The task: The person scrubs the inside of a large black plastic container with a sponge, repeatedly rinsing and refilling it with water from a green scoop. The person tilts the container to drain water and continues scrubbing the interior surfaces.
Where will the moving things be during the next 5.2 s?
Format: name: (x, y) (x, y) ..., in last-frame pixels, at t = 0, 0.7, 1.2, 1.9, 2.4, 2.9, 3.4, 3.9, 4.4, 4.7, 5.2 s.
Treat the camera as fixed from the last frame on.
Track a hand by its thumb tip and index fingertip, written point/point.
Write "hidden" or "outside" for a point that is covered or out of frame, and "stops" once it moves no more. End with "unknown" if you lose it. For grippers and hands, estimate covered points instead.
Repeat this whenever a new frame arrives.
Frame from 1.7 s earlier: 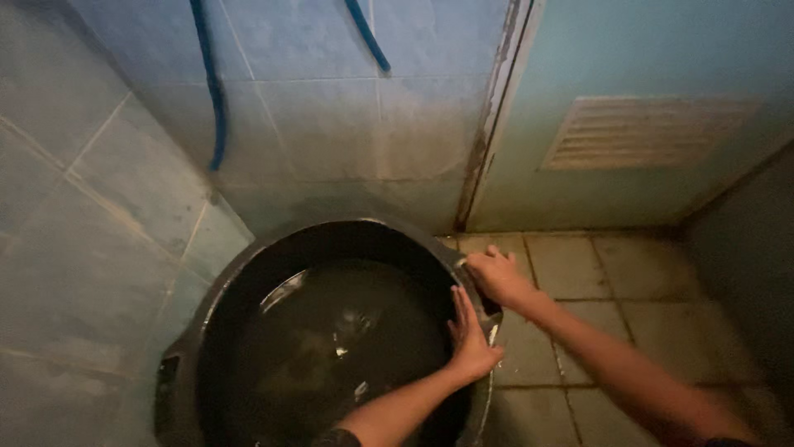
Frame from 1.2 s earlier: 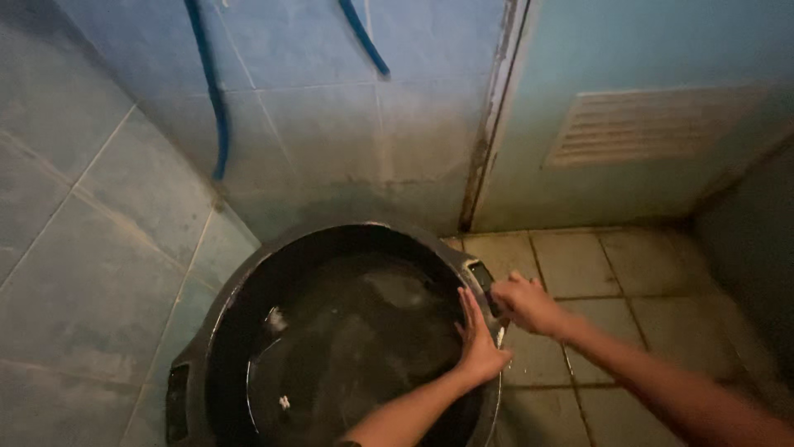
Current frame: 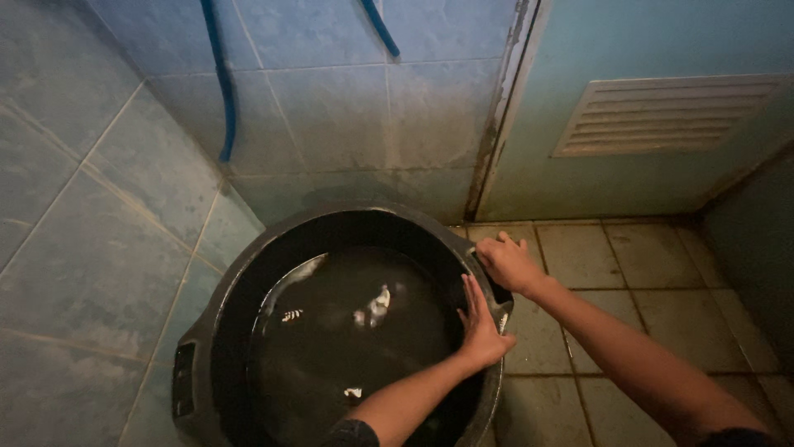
dark scouring sponge: hidden hidden hidden hidden hidden (452, 313) (414, 368) (372, 428) (460, 249) (473, 235) (613, 312)
left hand: (514, 335)/(468, 276) (514, 332)/(466, 274) (512, 334)/(464, 274) (496, 434)/(479, 351) outside (226, 414)/(237, 381) (259, 424)/(253, 385) (326, 432)/(323, 431) (320, 407)/(318, 409) (348, 373)/(355, 367) (398, 313)/(412, 306)
right hand: (489, 261)/(488, 258) (488, 267)/(489, 267) (488, 271)/(487, 269) (493, 263)/(491, 263) outside (454, 338)/(445, 333) (448, 314)/(443, 296) outside/(364, 438) (470, 256)/(448, 242) (485, 243)/(462, 224) (625, 316)/(620, 290)

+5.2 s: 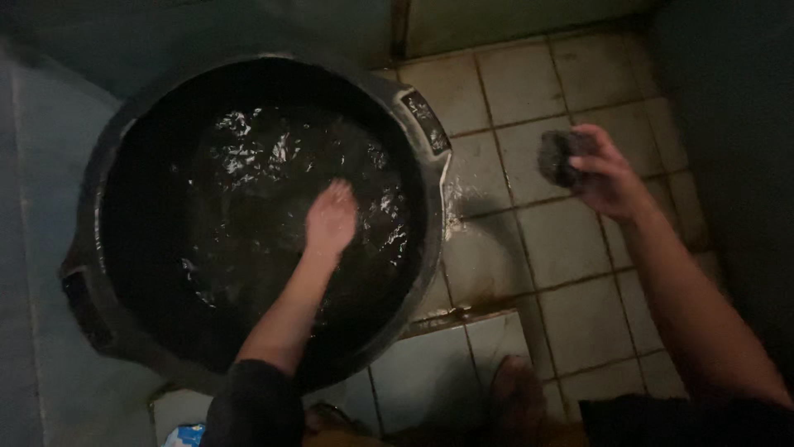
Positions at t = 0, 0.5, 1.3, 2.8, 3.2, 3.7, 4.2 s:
dark scouring sponge: (562, 158) (424, 119) (409, 109) (222, 36) (266, 53) (317, 71) hidden
left hand: (325, 185)/(340, 174) (365, 82)/(373, 75) (442, 222)/(399, 172) (447, 251)/(407, 191) (446, 246)/(401, 190) (443, 246)/(401, 193) (221, 315)/(216, 313)
right hand: (574, 162)/(572, 132) (425, 125)/(419, 105) (426, 120)/(413, 104) (255, 62)/(193, 24) (280, 70)/(236, 26) (342, 107)/(301, 83) (396, 194)/(402, 166)

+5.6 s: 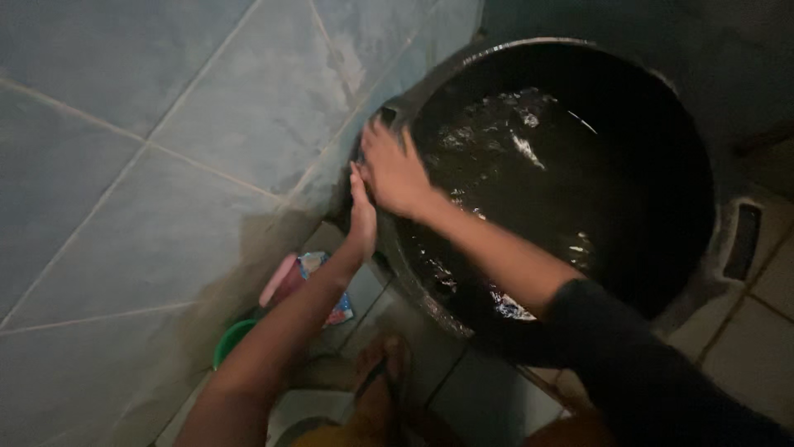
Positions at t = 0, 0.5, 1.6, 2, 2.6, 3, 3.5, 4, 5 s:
dark scouring sponge: hidden (417, 82) (373, 138) (377, 121) (482, 103) (553, 91) (645, 76) (632, 137) (612, 228)
left hand: (354, 177)/(352, 164) (356, 172)/(359, 159) (350, 177)/(360, 168) (350, 175)/(364, 166) (353, 169)/(380, 164) (406, 197)/(399, 147) (407, 190)/(417, 143) (438, 254)/(442, 229) (446, 292)/(445, 282)
right hand: (369, 167)/(371, 129) (411, 98)/(424, 63) (391, 155)/(384, 134) (391, 137)/(379, 115) (377, 210)/(375, 193) (487, 69)/(485, 48) (654, 91)/(652, 42) (544, 341)/(516, 328) (557, 265)/(557, 242)

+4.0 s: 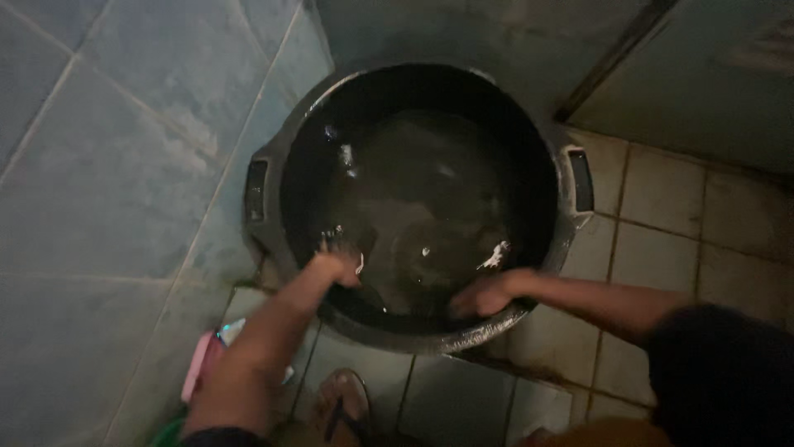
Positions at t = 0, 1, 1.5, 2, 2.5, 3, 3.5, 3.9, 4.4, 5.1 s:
dark scouring sponge: (462, 119) (489, 195) (403, 232) (275, 286) (374, 246) (471, 207) (568, 168) (569, 166) (491, 85) (355, 87)
left hand: (357, 284)/(353, 259) (375, 316)/(373, 307) (260, 239)/(236, 214) (197, 248)/(238, 227) (274, 217)/(250, 200) (383, 287)/(379, 279) (377, 254)/(376, 248) (384, 223)/(388, 207) (311, 168)/(325, 123) (309, 162)/(329, 155)
right hand: (476, 317)/(450, 317) (463, 246)/(455, 225) (321, 320)/(299, 289) (281, 288)/(257, 259) (340, 341)/(302, 323) (559, 199)/(535, 182) (561, 182)/(559, 143) (568, 178)/(570, 133) (499, 89)/(494, 53) (365, 87)/(348, 69)

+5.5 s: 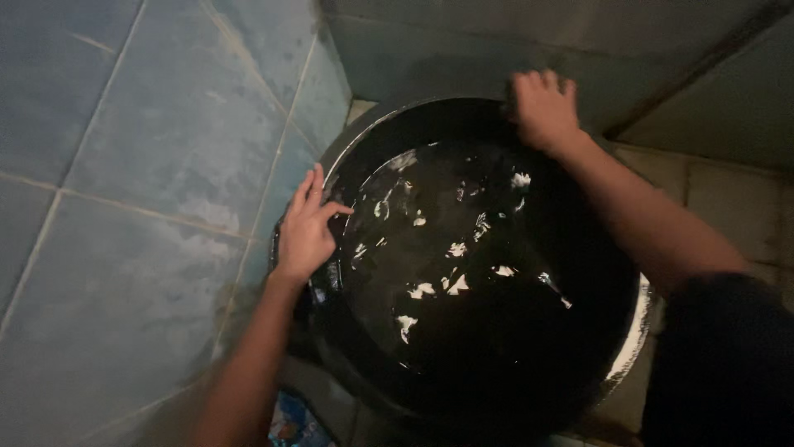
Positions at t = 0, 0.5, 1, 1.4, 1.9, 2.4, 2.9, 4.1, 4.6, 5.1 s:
dark scouring sponge: (514, 104) hidden hidden hidden hidden hidden hidden (414, 255) (396, 254) (457, 347)
green plastic water scoop: outside outside outside outside outside outside outside outside outside (378, 296)
left hand: (319, 221)/(344, 205) (315, 229)/(317, 168) (320, 218)/(320, 158) (311, 199)/(301, 161) (317, 203)/(304, 165) (329, 204)/(311, 167) (329, 203)/(325, 169) outside outside (319, 261)/(304, 245)
right hand: (510, 112)/(517, 76) (458, 151)/(410, 150) (499, 376)/(477, 354) (323, 197)/(350, 164) (351, 174)/(377, 159) (358, 294)/(364, 272) (501, 313)/(501, 289) (421, 264)/(399, 258) (394, 256)/(382, 252) (445, 385)/(424, 347)

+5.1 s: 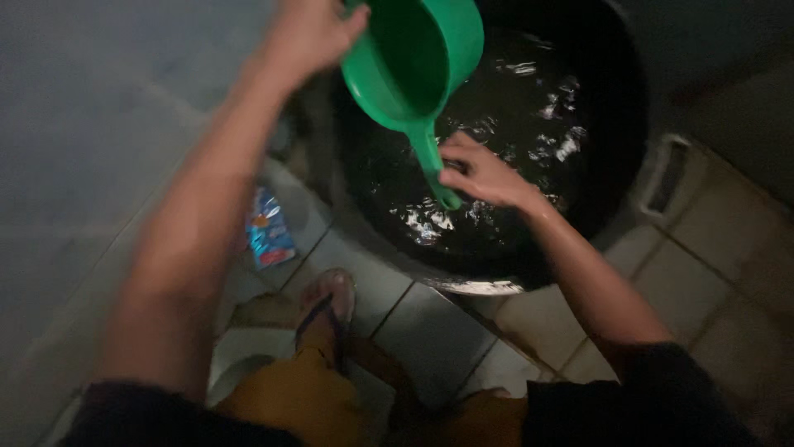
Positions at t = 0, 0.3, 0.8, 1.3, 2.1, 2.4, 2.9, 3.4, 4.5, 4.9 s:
dark scouring sponge: (457, 164) hidden hidden hidden (722, 263) (708, 281) (622, 283) (602, 299) (535, 292) (525, 288)
green plastic water scoop: (412, 56) (539, 51) (486, 135) (549, 98) outside outside (789, 248) stops
left hand: (369, 14)/outside (452, 42)/(464, 0) (403, 118)/(413, 98) (352, 83)/(358, 59) (321, 51)/(329, 69) (323, 43)/(336, 61) (330, 36)/(338, 41) outside outside outside
right hand: (433, 186)/(426, 159) (531, 145)/(542, 120) (458, 193)/(468, 205) (521, 177)/(510, 182) (767, 240)/(754, 236) (758, 269)/(732, 264) (614, 247)/(631, 246) (595, 269)/(602, 268) (530, 262)/(526, 266) (516, 266)/(521, 265)

